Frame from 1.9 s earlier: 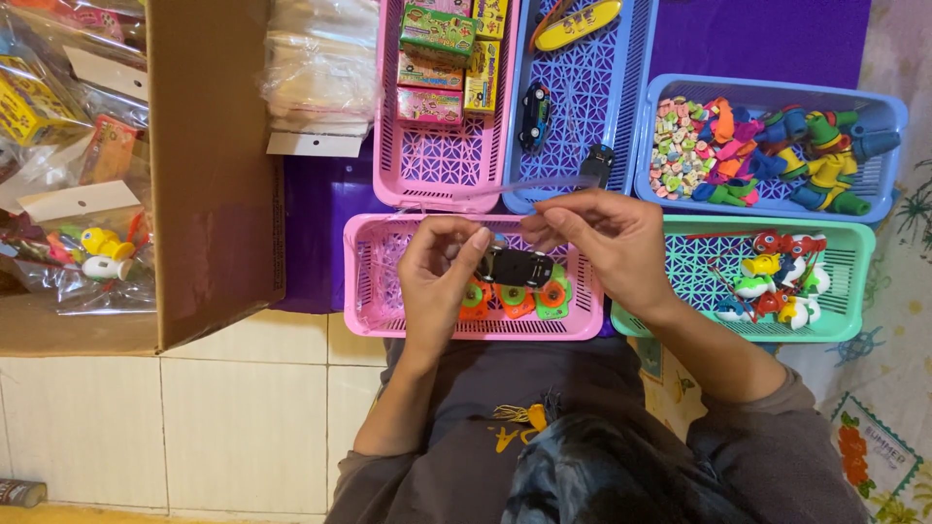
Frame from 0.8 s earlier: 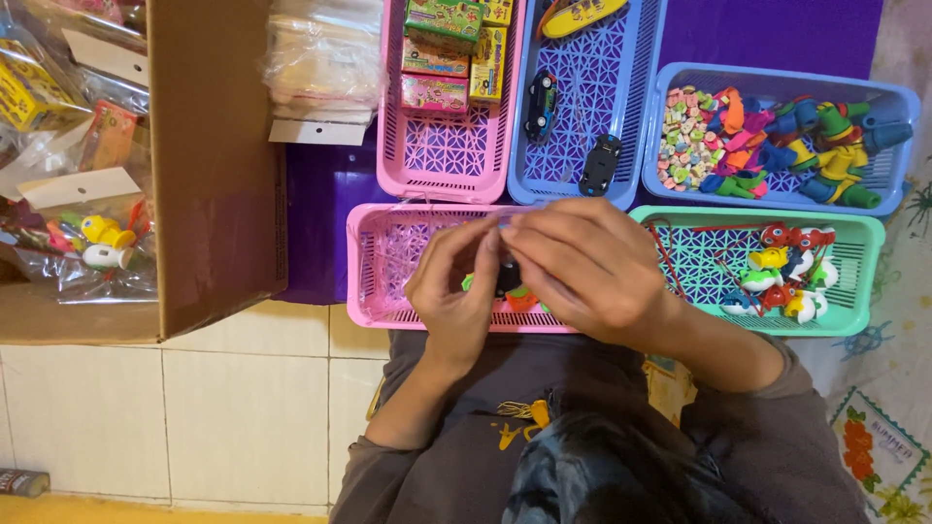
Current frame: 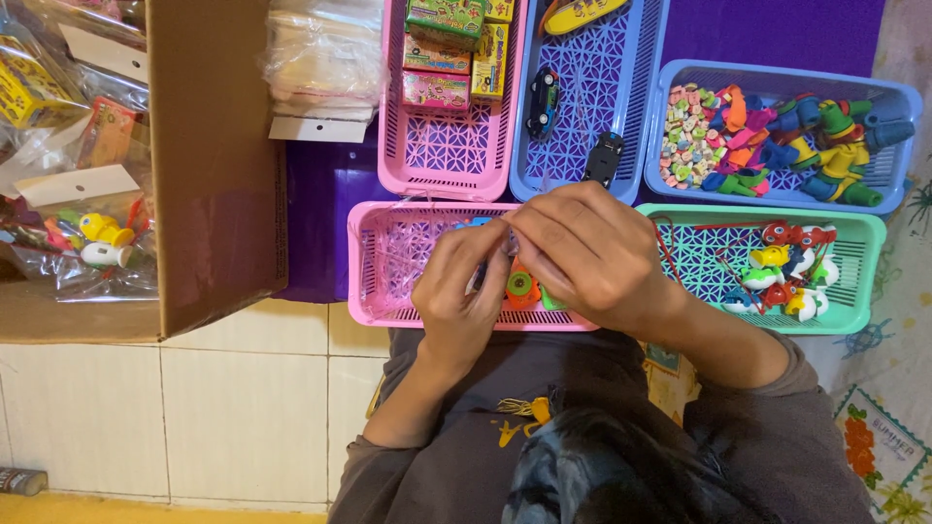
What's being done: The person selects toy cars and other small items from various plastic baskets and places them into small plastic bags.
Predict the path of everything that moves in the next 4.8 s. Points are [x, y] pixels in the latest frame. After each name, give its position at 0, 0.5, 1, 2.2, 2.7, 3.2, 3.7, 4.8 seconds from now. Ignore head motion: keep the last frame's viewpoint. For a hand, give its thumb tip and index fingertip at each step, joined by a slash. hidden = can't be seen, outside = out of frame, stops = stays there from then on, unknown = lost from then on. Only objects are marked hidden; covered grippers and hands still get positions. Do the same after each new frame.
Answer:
black toy car in a clear plastic bag: [495, 265] [505, 268] [470, 262] [373, 303] [389, 306] [393, 288] [386, 286] [393, 249]
left hand: [503, 235]/[508, 223] [503, 236]/[509, 219] [432, 219]/[434, 204] [278, 267]/[280, 255] [302, 270]/[305, 256] [301, 261]/[306, 247] [289, 264]/[296, 250] [317, 243]/[317, 229]
right hand: [515, 217]/[513, 227] [528, 202]/[523, 215] [553, 140]/[545, 146] [505, 155]/[507, 156] [452, 200]/[437, 201] [425, 218]/[414, 211] [431, 210]/[409, 206] [437, 204]/[424, 201]

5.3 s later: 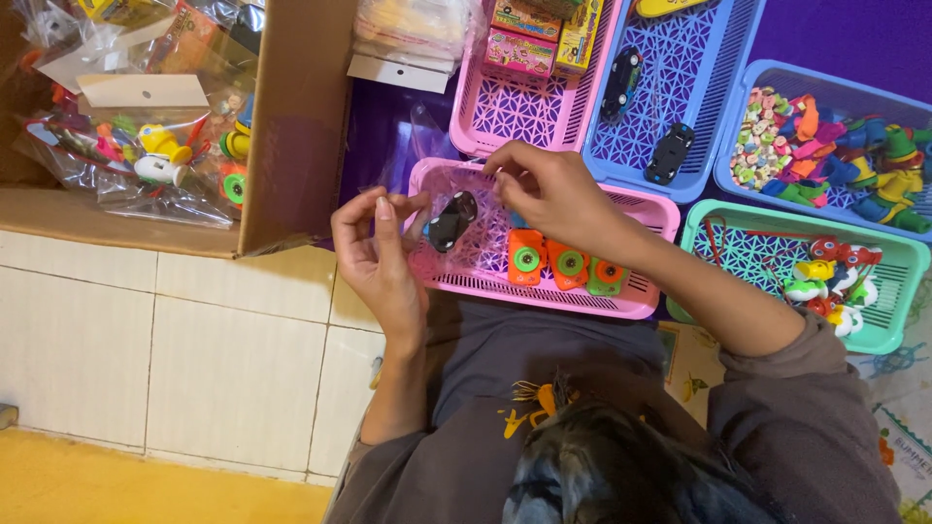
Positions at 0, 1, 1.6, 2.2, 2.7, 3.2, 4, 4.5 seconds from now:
black toy car in a clear plastic bag: [450, 221] [445, 219] [428, 226] [446, 223] [455, 252] [493, 251] [454, 244] [415, 276]
left hand: [380, 204]/[377, 193] [384, 200]/[384, 189] [361, 206]/[358, 194] [364, 208]/[362, 197] [344, 242]/[341, 227] [404, 218]/[407, 204] [362, 196]/[365, 178] [373, 184]/[378, 165]
right hand: [504, 180]/[485, 172] [489, 194]/[480, 169] [500, 214]/[482, 176] [516, 208]/[492, 165] [530, 173]/[506, 160] [514, 245]/[488, 182] [531, 204]/[506, 193] [488, 260]/[489, 230]

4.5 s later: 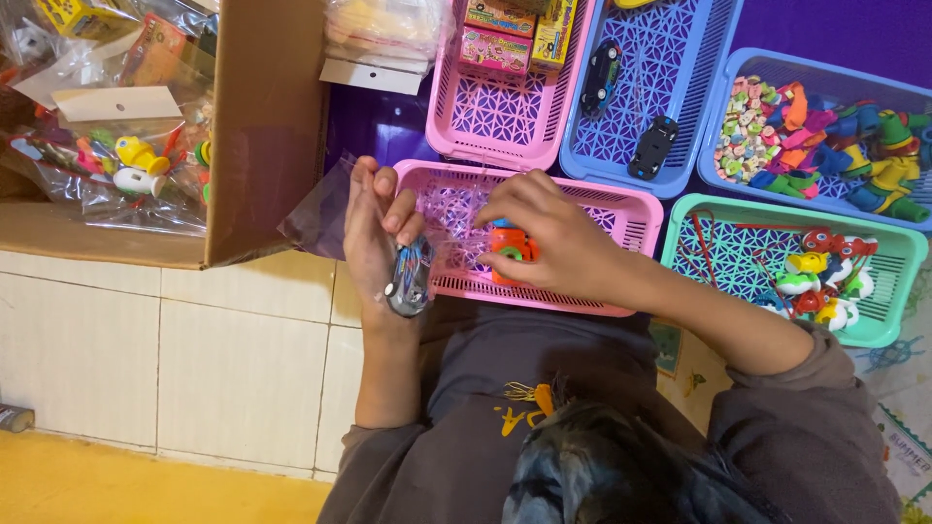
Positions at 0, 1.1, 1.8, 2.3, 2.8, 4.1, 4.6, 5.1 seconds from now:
black toy car in a clear plastic bag: [409, 274] [430, 259] [454, 235] [448, 225] [421, 229] [507, 252] [516, 261] [517, 258]
left hand: [365, 183]/[369, 163] [336, 202]/[342, 187] [353, 202]/[358, 189] [379, 195]/[382, 184] [327, 216]/[326, 200] [426, 207]/[425, 195] [433, 232]/[446, 233] [447, 245]/[461, 255]
right hand: [481, 256]/[480, 226] [521, 211]/[478, 191] [511, 233]/[475, 203] [526, 216]/[483, 164] [513, 223]/[476, 166] [530, 186]/[514, 170] [556, 205]/[536, 208] [564, 215]/[545, 230]

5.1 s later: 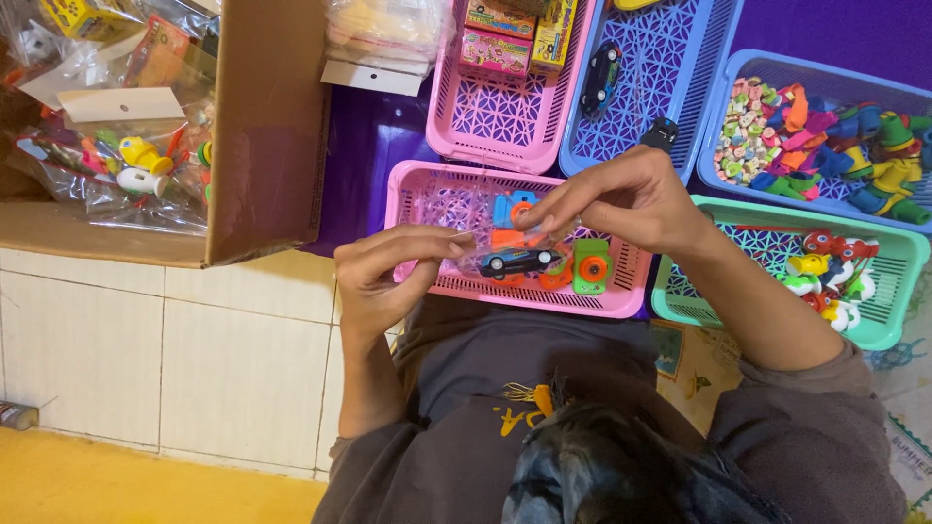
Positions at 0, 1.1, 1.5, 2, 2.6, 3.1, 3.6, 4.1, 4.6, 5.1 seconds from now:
black toy car in a clear plastic bag: [518, 259] [506, 259] [504, 253] [492, 258] [488, 260] [497, 277] [465, 279] [426, 243] [321, 184] [181, 137]
left hand: [449, 246]/[463, 256] [432, 257]/[446, 263] [440, 246]/[440, 248] [431, 242]/[420, 215] [474, 253]/[475, 248] [457, 258]/[455, 253] [441, 271]/[446, 272] [278, 275]/[300, 262] [235, 287]/[255, 272] [228, 286]/[250, 272]
right hand: [565, 216]/[546, 231] [532, 226]/[522, 223] [528, 215]/[504, 185] [514, 218]/[492, 208] [496, 249]/[480, 230] [501, 241]/[479, 247] [485, 273]/[462, 268] [438, 218]/[408, 212] [315, 181]/[298, 151] [259, 248]/[193, 144]

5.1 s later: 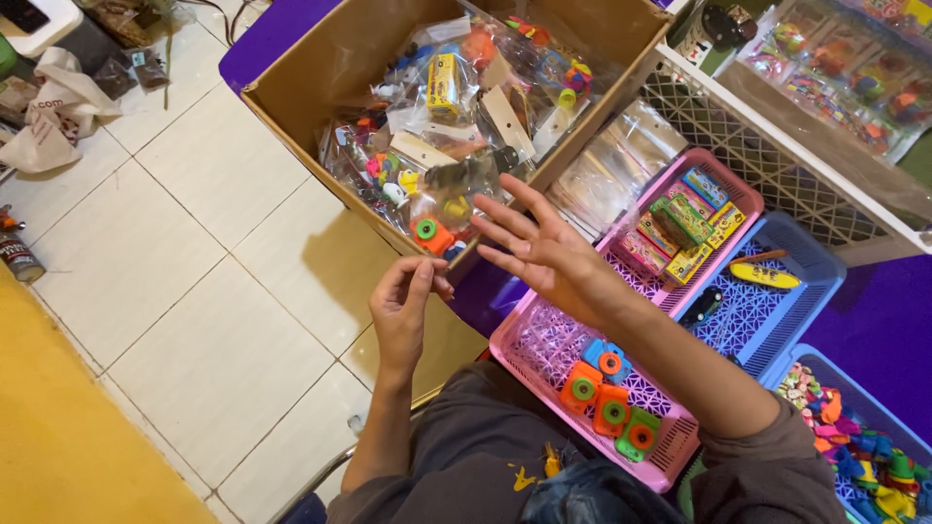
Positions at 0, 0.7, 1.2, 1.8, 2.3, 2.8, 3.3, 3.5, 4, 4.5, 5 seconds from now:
left hand: [427, 263]/[441, 264] [485, 266]/[496, 267] [501, 264]/[512, 267] [517, 262]/[527, 267] [576, 225]/[582, 214] [575, 238]/[582, 197] [577, 236]/[582, 197] [576, 236]/[583, 197] [572, 237]/[582, 201] [568, 244]/[580, 204] [570, 229]/[576, 176]
right hand: [516, 253]/[500, 179] [601, 218]/[588, 201] [580, 232]/[575, 215] [606, 221]/[616, 188] [638, 211]/[642, 172] [609, 222]/[616, 188] [595, 218]/[592, 214] [590, 224]/[588, 206] [606, 206]/[605, 199] [602, 204]/[610, 176] [599, 202]/[603, 214]

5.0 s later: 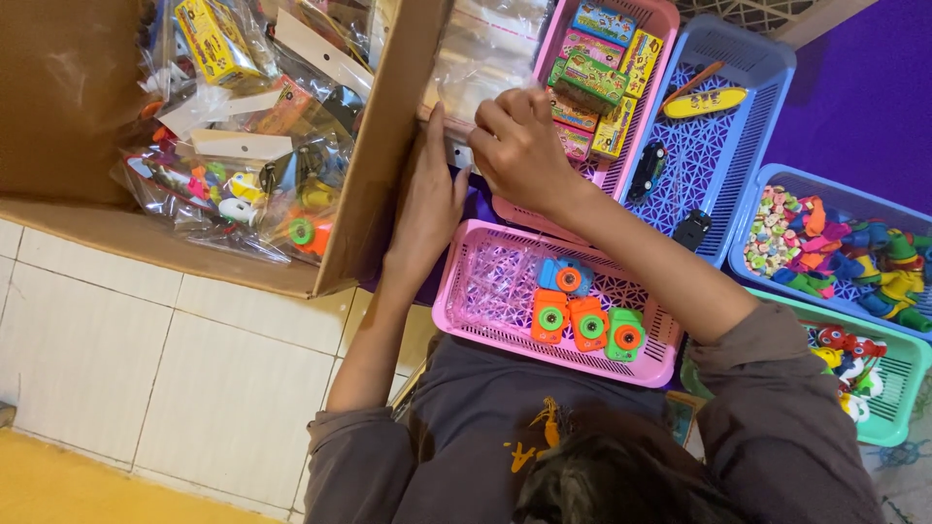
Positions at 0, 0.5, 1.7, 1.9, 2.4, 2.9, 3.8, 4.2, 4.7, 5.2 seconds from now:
empty clear plastic bag: hidden hidden [470, 81] [467, 87] [474, 96] [535, 111] [784, 229] [702, 242] [683, 236] [729, 267]
left hand: [465, 168]/[440, 106] [470, 180]/[440, 119] [470, 186]/[438, 120] [473, 183]/[439, 120] [472, 183]/[447, 123] [473, 163]/[475, 134] [753, 222]/[741, 222] [713, 219]/[709, 220] [709, 220]/[700, 225] [724, 255]/[715, 253]
right hand: [476, 129]/[487, 142] [474, 137]/[469, 117] [464, 126]/[469, 134] [463, 128]/[463, 136] [495, 126]/[493, 134] [633, 131]/[629, 131] [851, 213]/[853, 225] [737, 257]/[732, 253] [709, 260]/[714, 253] [786, 248]/[794, 230]

